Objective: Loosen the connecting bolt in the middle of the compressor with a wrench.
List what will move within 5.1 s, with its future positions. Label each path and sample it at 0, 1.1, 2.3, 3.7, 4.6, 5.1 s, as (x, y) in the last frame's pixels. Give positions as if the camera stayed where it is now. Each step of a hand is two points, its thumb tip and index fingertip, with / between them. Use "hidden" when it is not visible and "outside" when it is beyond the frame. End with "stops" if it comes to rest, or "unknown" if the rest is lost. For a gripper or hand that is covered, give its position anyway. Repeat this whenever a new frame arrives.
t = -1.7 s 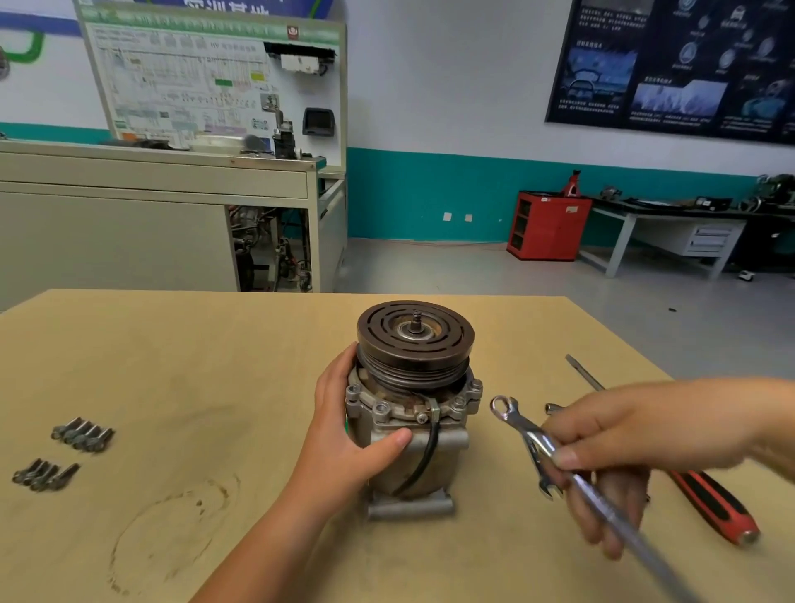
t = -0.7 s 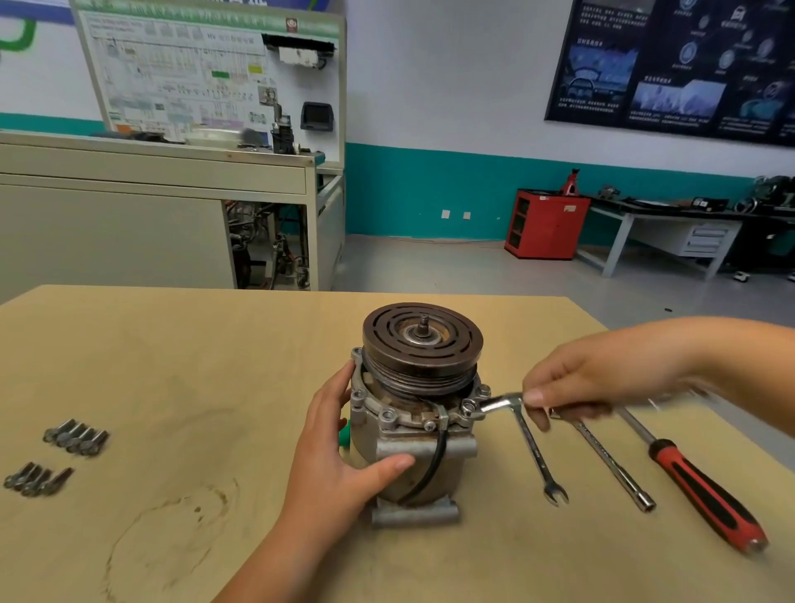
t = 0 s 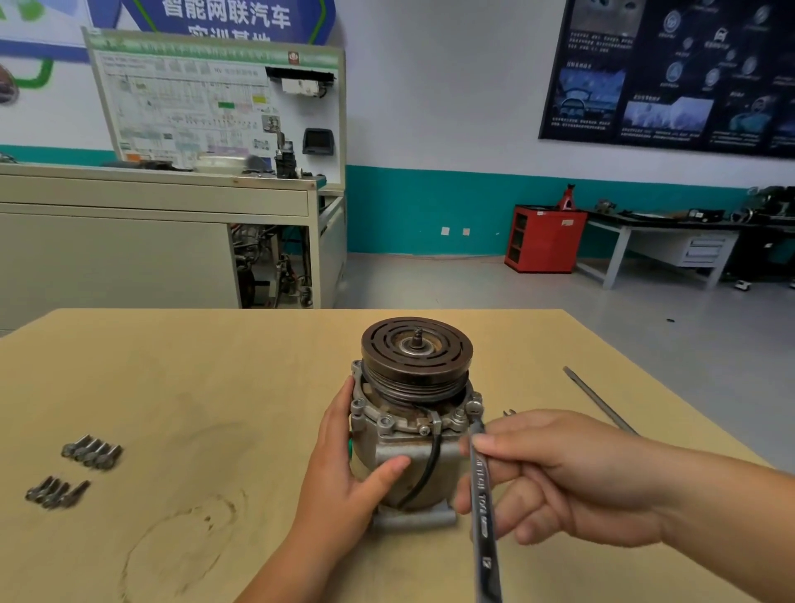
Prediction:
long silver offset ring wrench: (483, 516) (575, 399) (499, 489) (493, 488) (556, 387) (586, 460)
right hand: (476, 446)/(459, 465) (504, 401)/(529, 431) (468, 429)/(446, 457) (489, 431)/(476, 459) (498, 395)/(521, 422) (540, 411)/(546, 433)

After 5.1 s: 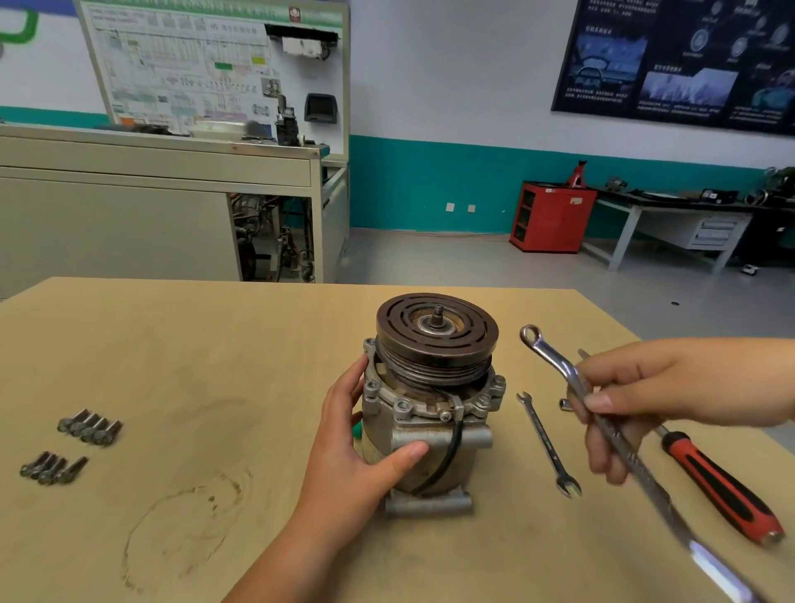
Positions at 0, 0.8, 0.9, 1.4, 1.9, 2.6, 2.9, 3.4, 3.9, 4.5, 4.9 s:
long silver offset ring wrench: (627, 454) (619, 480) (623, 400) (595, 451) (511, 489) (618, 440) (520, 490) (605, 481) (638, 440) (550, 495) (592, 348)
right hand: (578, 400)/(578, 423) (525, 418)/(552, 458) (536, 393)/(562, 428) (565, 401)/(558, 427) (483, 414)/(476, 449) (566, 396)/(570, 417) (523, 434)/(509, 471) (506, 412)/(534, 449) (569, 402)/(590, 419) (488, 415)/(487, 446) (548, 367)/(551, 382)

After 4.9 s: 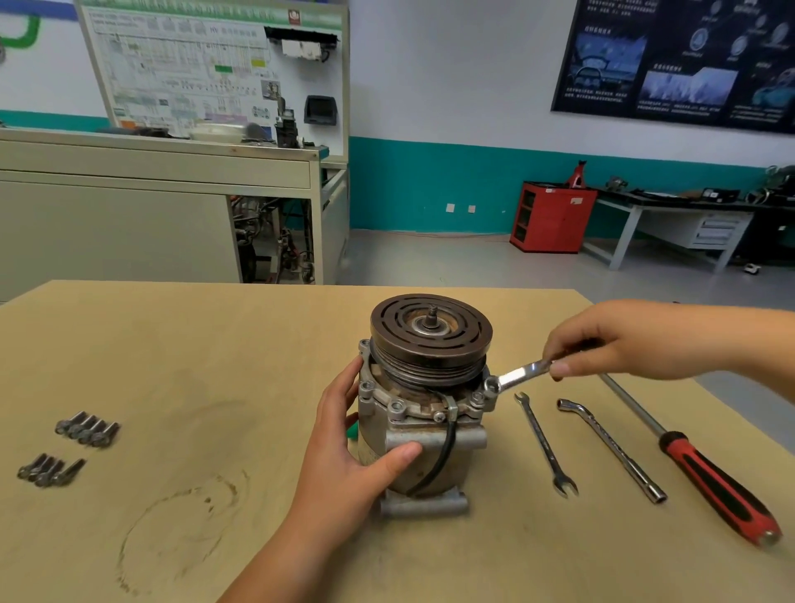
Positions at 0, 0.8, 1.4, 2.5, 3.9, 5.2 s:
long silver offset ring wrench: (586, 348) (534, 488) (557, 352) (557, 486) (611, 473) (537, 486)
right hand: (542, 367)/(546, 383) (482, 415)/(468, 445) (514, 367)/(496, 385) (498, 428)/(497, 453) (520, 424)/(547, 448) (495, 414)/(480, 432)

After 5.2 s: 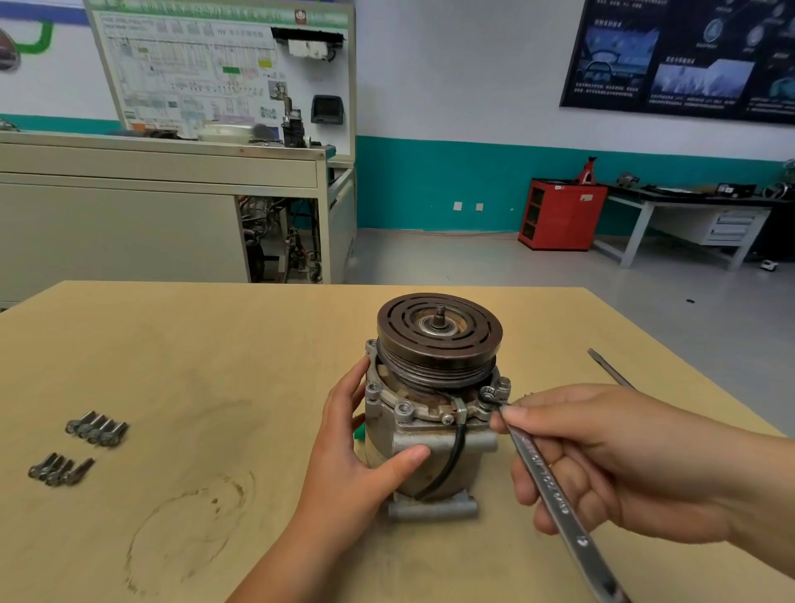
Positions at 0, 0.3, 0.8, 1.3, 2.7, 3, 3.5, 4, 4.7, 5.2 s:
long silver offset ring wrench: (551, 494) (630, 469) (593, 476) (538, 501) (578, 500) (589, 360) (632, 470) (580, 495) (543, 502) (584, 488)
right hand: (506, 417)/(490, 435) (541, 419)/(552, 449) (548, 421)/(555, 442) (502, 425)/(488, 456) (495, 414)/(498, 449) (531, 382)/(552, 408) (563, 415)/(582, 435) (511, 421)/(503, 457) (527, 432)/(525, 463) (518, 417)/(498, 447)

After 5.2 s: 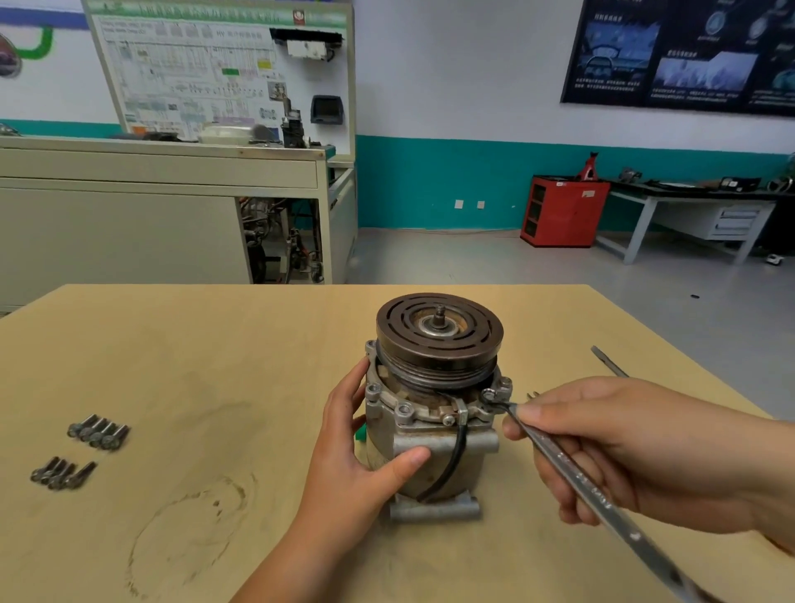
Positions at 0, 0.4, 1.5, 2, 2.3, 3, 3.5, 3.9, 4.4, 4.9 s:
long silver offset ring wrench: (588, 491) (639, 403) (532, 507) (624, 490) (573, 342) (579, 491) (637, 429) (609, 362) (524, 506) (510, 500)
right hand: (519, 419)/(500, 450) (546, 394)/(575, 426) (528, 451)/(488, 468) (521, 419)/(535, 461) (532, 364)/(522, 379) (526, 410)/(507, 437) (523, 398)/(557, 442) (550, 369)/(548, 395) (533, 443)/(496, 456) (495, 441)/(468, 458)

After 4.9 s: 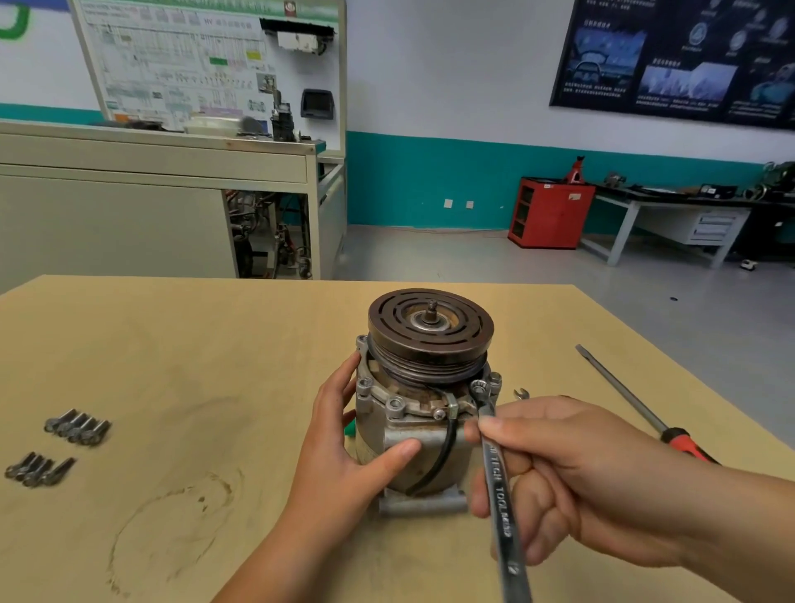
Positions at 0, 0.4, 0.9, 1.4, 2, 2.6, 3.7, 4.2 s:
long silver offset ring wrench: (499, 491) (632, 447) (629, 375) (539, 483) (575, 488) (563, 337) (550, 486) (593, 364)
right hand: (486, 433)/(459, 450) (528, 400)/(563, 434) (565, 363)/(576, 389) (521, 411)/(491, 439) (489, 403)/(481, 436) (514, 366)/(525, 388) (487, 408)/(479, 445) (545, 369)/(538, 390)

